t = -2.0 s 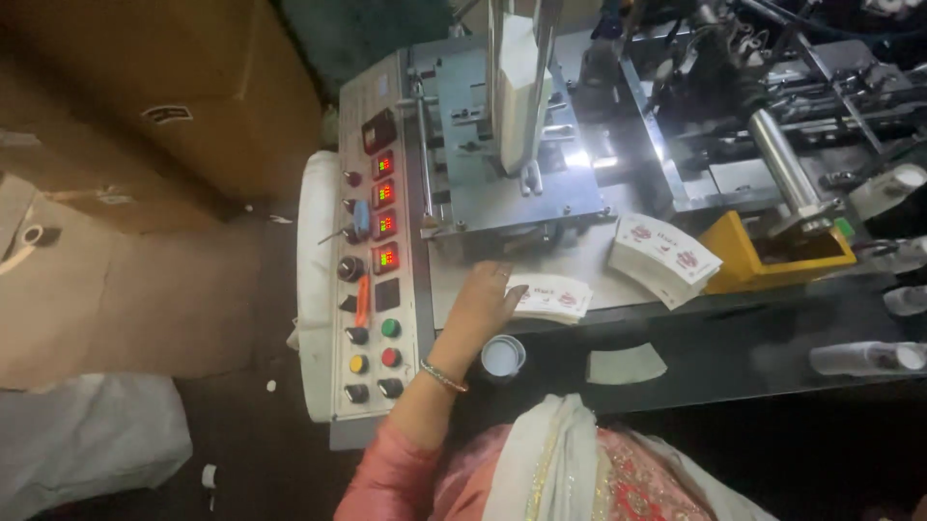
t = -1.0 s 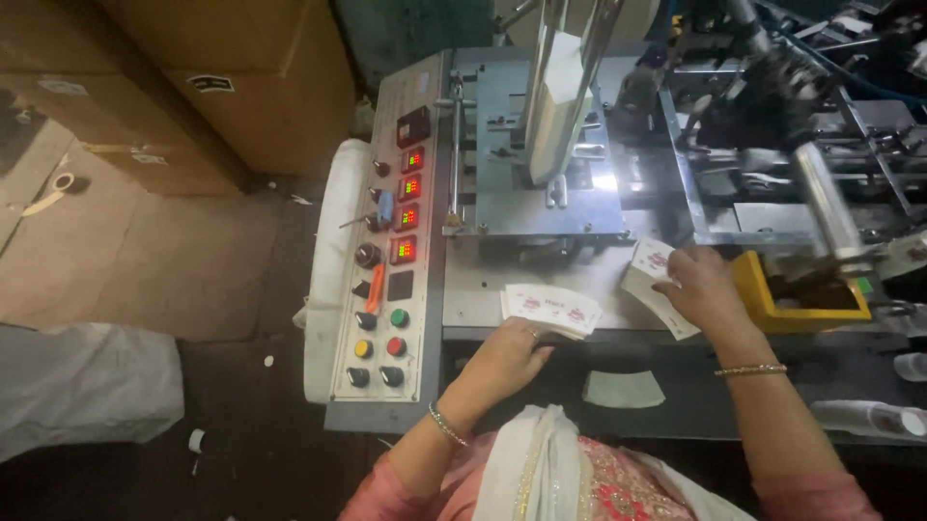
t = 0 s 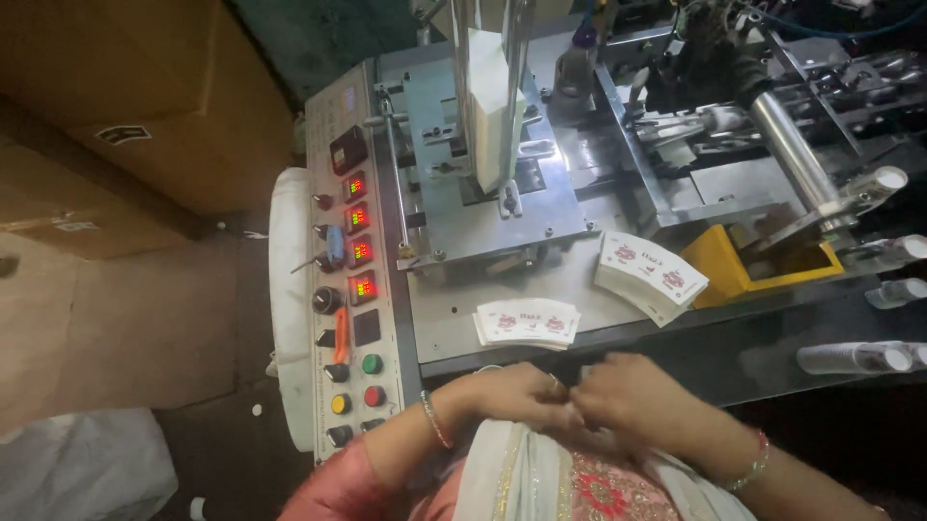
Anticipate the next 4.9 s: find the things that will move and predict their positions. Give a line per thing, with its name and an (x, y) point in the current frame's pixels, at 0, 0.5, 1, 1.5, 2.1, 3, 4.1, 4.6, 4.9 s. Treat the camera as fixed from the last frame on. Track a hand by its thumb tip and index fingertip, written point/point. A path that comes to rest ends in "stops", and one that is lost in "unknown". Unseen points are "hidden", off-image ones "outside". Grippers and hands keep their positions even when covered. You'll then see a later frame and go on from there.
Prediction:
stack of printed paper cup blanks: (527, 323) (527, 323) (527, 323) (535, 355) (539, 332) (539, 332) (558, 353) (580, 337) (567, 343)
thick stack of printed paper cup blanks: (650, 275) (650, 275) (650, 275) (639, 316) (653, 307) stops
left hand: (569, 421)/(567, 415) (561, 417)/(560, 402) (557, 356)/(549, 348) (533, 372)/(518, 328) (575, 402)/(586, 387) (572, 434)/(570, 410) (541, 374)/(548, 337) (555, 366)/(556, 339) (550, 365)/(553, 338)
right hand: (590, 426)/(594, 415) (590, 412)/(570, 386) (582, 349)/(572, 324) (647, 325)/(655, 296) (597, 416)/(584, 396) (569, 404)/(577, 383) (569, 382)/(574, 347) (592, 360)/(594, 313) (584, 390)/(596, 285)

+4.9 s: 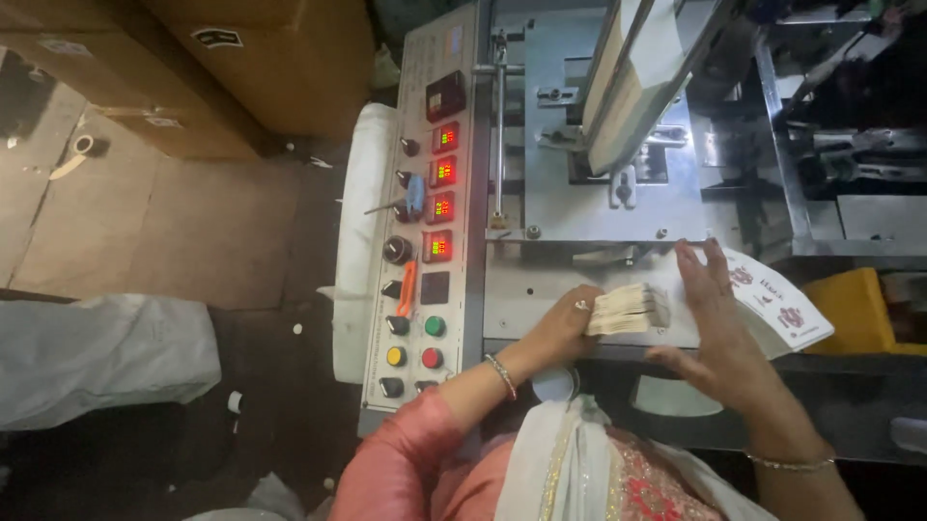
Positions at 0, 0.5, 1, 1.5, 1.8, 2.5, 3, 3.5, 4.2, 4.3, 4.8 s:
stack of printed paper cup blanks: (623, 310) (615, 318) (618, 318) (617, 321) (620, 321) (622, 324) (628, 341) (640, 345) (627, 331) (631, 327) (632, 325)
left hand: (600, 329)/(608, 302) (579, 319)/(597, 298) (577, 321)/(595, 301) (588, 319)/(595, 312) (590, 321)/(597, 312) (586, 323)/(599, 310) (636, 363)/(650, 313) (597, 342)/(624, 296) (591, 332)/(608, 311) (594, 328)/(607, 308) (591, 325)/(603, 306)
right hand: (638, 360)/(673, 252) (632, 348)/(634, 287) (644, 337)/(634, 301) (644, 344)/(637, 305) (652, 353)/(635, 338) (641, 357)/(643, 302) (635, 379)/(625, 374) (648, 366)/(658, 347) (653, 354)/(651, 320) (657, 346)/(656, 316) (665, 347)/(666, 315)

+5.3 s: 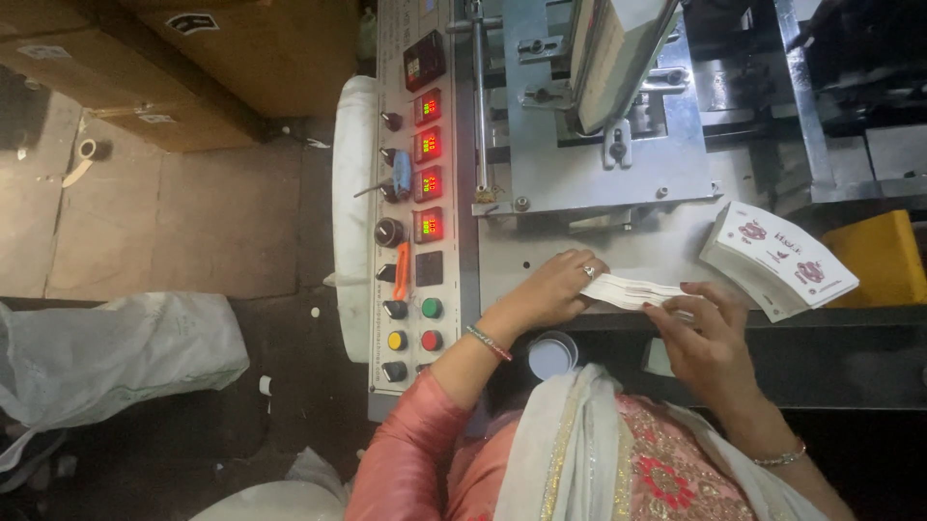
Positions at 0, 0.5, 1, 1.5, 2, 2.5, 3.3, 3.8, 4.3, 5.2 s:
stack of printed paper cup blanks: (634, 294) (636, 296) (631, 295) (626, 292) (601, 311) (603, 310) (554, 327) (671, 305) (675, 291) hidden
thin bunch of printed paper cup blanks: hidden hidden hidden hidden (659, 303) (653, 298) (522, 265) (543, 223) stops
left hand: (591, 294)/(604, 274) (592, 298)/(608, 275) (608, 308)/(606, 279) (612, 288)/(602, 275) (597, 286)/(577, 292) (595, 286)/(579, 288) (528, 318)/(515, 312) (655, 317)/(657, 298) (626, 306)/(638, 281) (577, 206)/(571, 187)
right hand: (657, 325)/(647, 309) (657, 329)/(651, 315) (652, 319)/(653, 311) (655, 317)/(656, 309) (689, 303)/(689, 294) (686, 296)/(684, 288) (568, 271)/(566, 259) (711, 319)/(705, 288) (700, 308)/(698, 285) outside

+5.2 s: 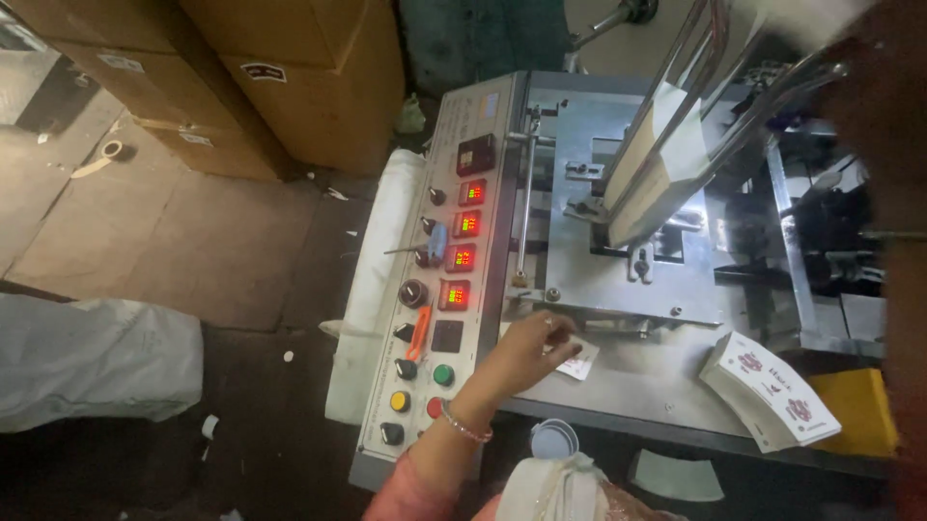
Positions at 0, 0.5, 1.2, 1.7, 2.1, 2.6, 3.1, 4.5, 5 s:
thick stack of printed paper cup blanks: (769, 391) (769, 391) (802, 390) (749, 406) (743, 449) (720, 436) (712, 421) (686, 411) (690, 411)
left hand: (578, 352)/(572, 333) (559, 334)/(561, 327) (685, 207)/(674, 206) (676, 339)/(676, 335) (738, 427)/(730, 399) (681, 438)/(711, 392) (666, 416)/(688, 394) (638, 417)/(656, 382) (634, 413)/(660, 377)
right hand: (820, 94)/(836, 63) (725, 208)/(720, 196) (734, 396)/(732, 378) (774, 418)/(802, 413) (709, 454)/(739, 429) (690, 461)/(716, 418) (703, 463)/(723, 403) (694, 448)/(708, 398) (698, 450)/(711, 394)

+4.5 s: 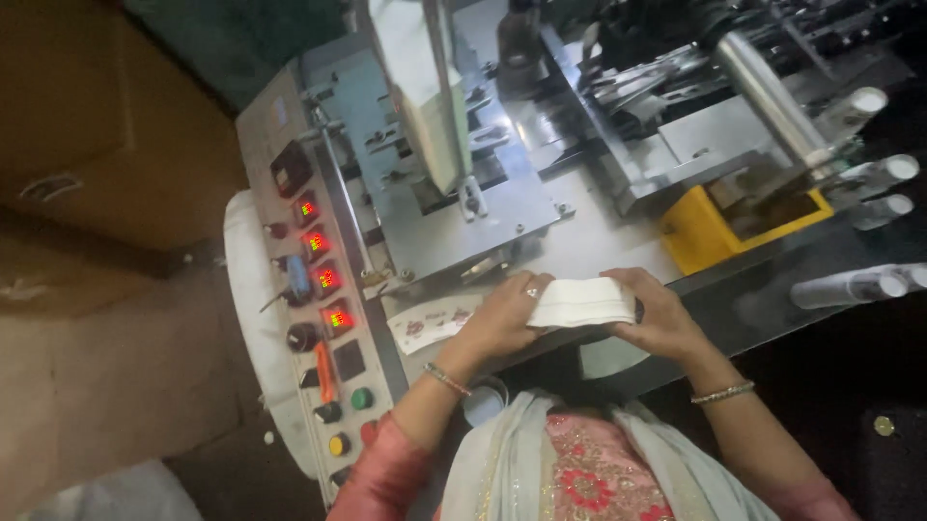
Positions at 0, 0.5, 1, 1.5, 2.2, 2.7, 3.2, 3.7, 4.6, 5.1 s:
thick stack of printed paper cup blanks: (582, 302) (590, 300) (586, 298) (585, 301) (585, 305) (582, 309) (587, 301) (569, 284) (577, 299) (572, 303)
left hand: (548, 323)/(555, 281) (546, 319)/(557, 275) (540, 318)/(551, 273) (544, 320)/(551, 278) (545, 325)/(552, 281) (539, 332)/(548, 284) (543, 323)/(551, 279) (537, 305)/(540, 263) (539, 322)/(542, 278) (534, 324)/(537, 282)
right hand: (612, 326)/(609, 275) (617, 325)/(612, 269) (610, 328)/(606, 268) (610, 321)/(607, 275) (624, 315)/(607, 280) (633, 316)/(616, 279) (658, 319)/(653, 303) (599, 309)/(598, 288) (602, 330)/(597, 320) (603, 331)/(597, 326)

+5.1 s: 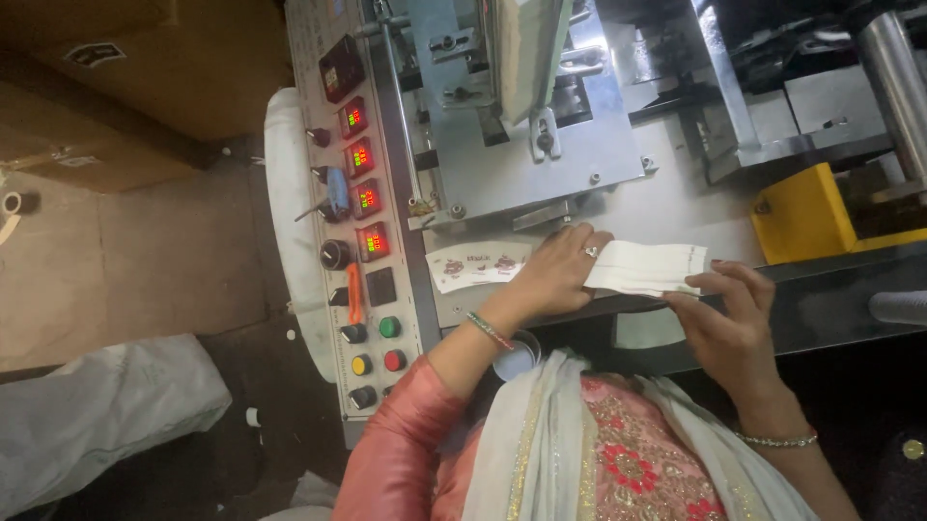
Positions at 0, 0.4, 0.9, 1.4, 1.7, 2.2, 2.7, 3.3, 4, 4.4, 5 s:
thick stack of printed paper cup blanks: (645, 269) (648, 271) (650, 272) (648, 274) (643, 278) (619, 286) (686, 243) (724, 244) (725, 253) (725, 253) (712, 232)
thin bunch of printed paper cup blanks: (478, 265) (478, 265) (478, 265) (478, 265) (478, 265) (478, 265) (452, 292) (493, 286) (525, 310) (527, 299) (556, 285)
left hand: (594, 283)/(609, 238) (601, 285)/(613, 240) (600, 287)/(615, 241) (602, 287)/(616, 241) (600, 297)/(615, 246) (615, 297)/(619, 280) (536, 266)/(526, 256) (494, 298)/(486, 268) (496, 318)/(497, 271) (507, 314)/(507, 276) (533, 294)/(518, 261)
right hand: (674, 306)/(670, 299) (674, 315)/(693, 261) (671, 314)/(669, 288) (675, 306)/(670, 282) (673, 309)/(671, 278) (635, 319)/(632, 293) (693, 275)/(708, 245) (726, 270)/(745, 251) (585, 332)/(582, 308) (583, 322)/(577, 303) (718, 257)/(736, 238)

